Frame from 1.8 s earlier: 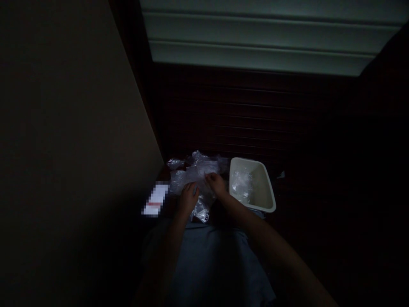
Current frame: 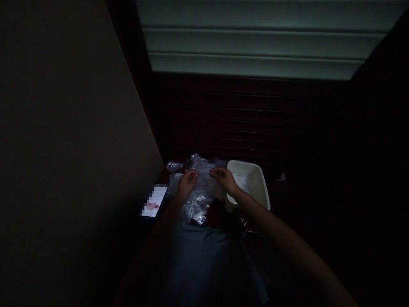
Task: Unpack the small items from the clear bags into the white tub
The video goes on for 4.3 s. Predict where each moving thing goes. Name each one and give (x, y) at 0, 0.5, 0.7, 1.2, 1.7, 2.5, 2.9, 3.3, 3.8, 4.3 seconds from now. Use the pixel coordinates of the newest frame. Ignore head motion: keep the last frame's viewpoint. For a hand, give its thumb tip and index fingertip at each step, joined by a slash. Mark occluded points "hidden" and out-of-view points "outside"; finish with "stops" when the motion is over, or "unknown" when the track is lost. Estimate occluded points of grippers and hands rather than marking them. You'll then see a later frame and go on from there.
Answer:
clear plastic zip bag: (203, 182) (205, 183) (207, 181) (212, 179) (210, 179) (203, 180) (204, 180) (201, 180) (200, 179) (200, 177)
left hand: (197, 175)/(197, 174) (204, 175)/(200, 172) (203, 174)/(201, 172) (206, 167)/(205, 171) (207, 173)/(202, 171) (199, 172)/(193, 167) (197, 178)/(194, 174) (192, 171)/(192, 172) (193, 172)/(190, 173) (197, 174)/(192, 172)
right hand: (211, 173)/(210, 172) (211, 170)/(211, 167) (214, 168)/(214, 166) (220, 164)/(220, 163) (218, 164)/(218, 162) (211, 172)/(212, 172) (212, 172)/(213, 171) (211, 170)/(211, 172) (210, 167)/(210, 169) (208, 165)/(208, 169)

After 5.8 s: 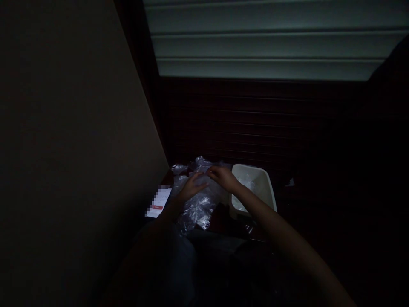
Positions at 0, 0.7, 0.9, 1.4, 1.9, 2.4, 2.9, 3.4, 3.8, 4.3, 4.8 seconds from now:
left hand: (206, 184)/(203, 173) (195, 171)/(201, 173) (194, 171)/(201, 175) (194, 173)/(195, 183) (191, 171)/(195, 182) (193, 173)/(193, 178) (192, 173)/(193, 178) (192, 175)/(194, 181) (192, 180)/(192, 178) (191, 181)/(191, 179) (189, 184)/(192, 184)
right hand: (209, 175)/(206, 175) (218, 168)/(216, 169) (212, 179)/(212, 179) (219, 169)/(213, 175) (212, 179)/(211, 178) (215, 174)/(214, 175) (215, 174)/(214, 175) (216, 176)/(216, 176) (219, 177)/(217, 175) (225, 180)/(220, 182) (229, 182)/(221, 183)

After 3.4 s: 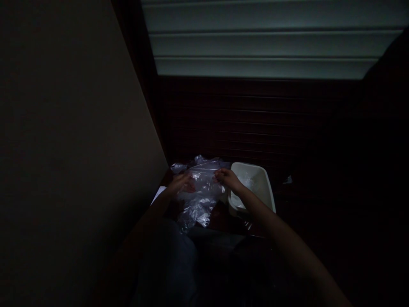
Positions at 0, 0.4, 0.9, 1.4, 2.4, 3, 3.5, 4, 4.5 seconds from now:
left hand: (192, 173)/(193, 180) (191, 178)/(192, 177) (190, 179)/(190, 177) (189, 183)/(192, 183) (182, 173)/(187, 170) (193, 181)/(193, 179) (191, 176)/(189, 174) (189, 173)/(189, 172) (190, 178)/(186, 172)
right hand: (215, 174)/(215, 174) (218, 175)/(216, 173) (224, 178)/(219, 180) (228, 180)/(220, 181) (219, 174)/(218, 170) (218, 175)/(219, 171) (216, 179)/(219, 171) (215, 179)/(213, 172) (217, 177)/(215, 173)

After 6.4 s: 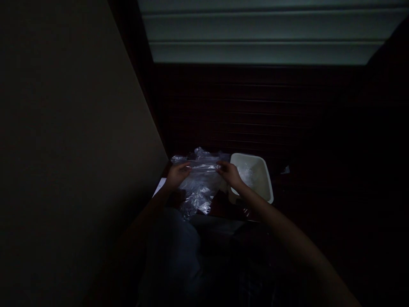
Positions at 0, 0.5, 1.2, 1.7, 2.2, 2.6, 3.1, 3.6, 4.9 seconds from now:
left hand: (191, 171)/(191, 163) (191, 170)/(192, 166) (191, 175)/(188, 176) (196, 179)/(193, 168) (198, 174)/(197, 175) (198, 173)/(198, 172) (201, 175)/(201, 174) (198, 175)/(199, 173) (200, 178)/(198, 167)
right hand: (217, 170)/(216, 163) (219, 170)/(216, 166) (218, 167)/(219, 167) (214, 169)/(213, 167) (211, 166)/(216, 156) (205, 174)/(206, 169) (204, 175)/(207, 173) (208, 174)/(207, 175) (210, 172)/(207, 167)

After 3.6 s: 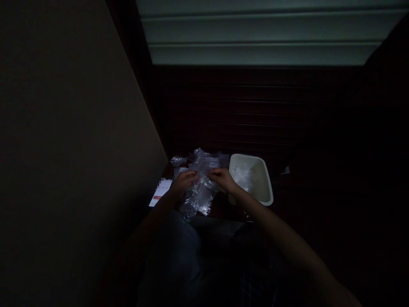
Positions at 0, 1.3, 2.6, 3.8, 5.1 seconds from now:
clear plastic zip bag: (203, 175) (203, 173) (206, 176) (235, 165) (239, 174)
left hand: (198, 176)/(199, 174) (200, 179)/(198, 168) (201, 177)/(202, 177) (201, 178)/(200, 178) (201, 185)/(201, 184)
right hand: (208, 175)/(207, 176) (210, 173)/(206, 168) (210, 168)/(212, 175) (240, 160)/(239, 163) (238, 189)/(238, 181)

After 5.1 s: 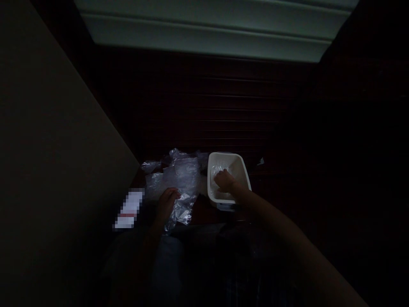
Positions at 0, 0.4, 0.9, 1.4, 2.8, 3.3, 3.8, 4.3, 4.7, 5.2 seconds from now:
clear plastic zip bag: (184, 176) (184, 176) (184, 176) (184, 176) (181, 177) (180, 180) (181, 179) (179, 176) (176, 178) (174, 181)
left hand: (178, 192)/(178, 191) (178, 193)/(178, 192) (177, 194)/(177, 192) (175, 194)/(176, 192) (169, 194)/(173, 192) (169, 195)/(172, 192) (168, 186)/(168, 181) (175, 185)/(167, 177) (159, 178)/(162, 178) unknown
right hand: (219, 189)/(218, 181) (218, 177)/(219, 177) (216, 188)/(215, 177) (216, 180)/(216, 176) (186, 187)/(187, 187) (182, 171)/(181, 173) (182, 162)/(188, 168) (191, 157)/(194, 168) (189, 166)/(189, 173) (181, 173)/(176, 162)

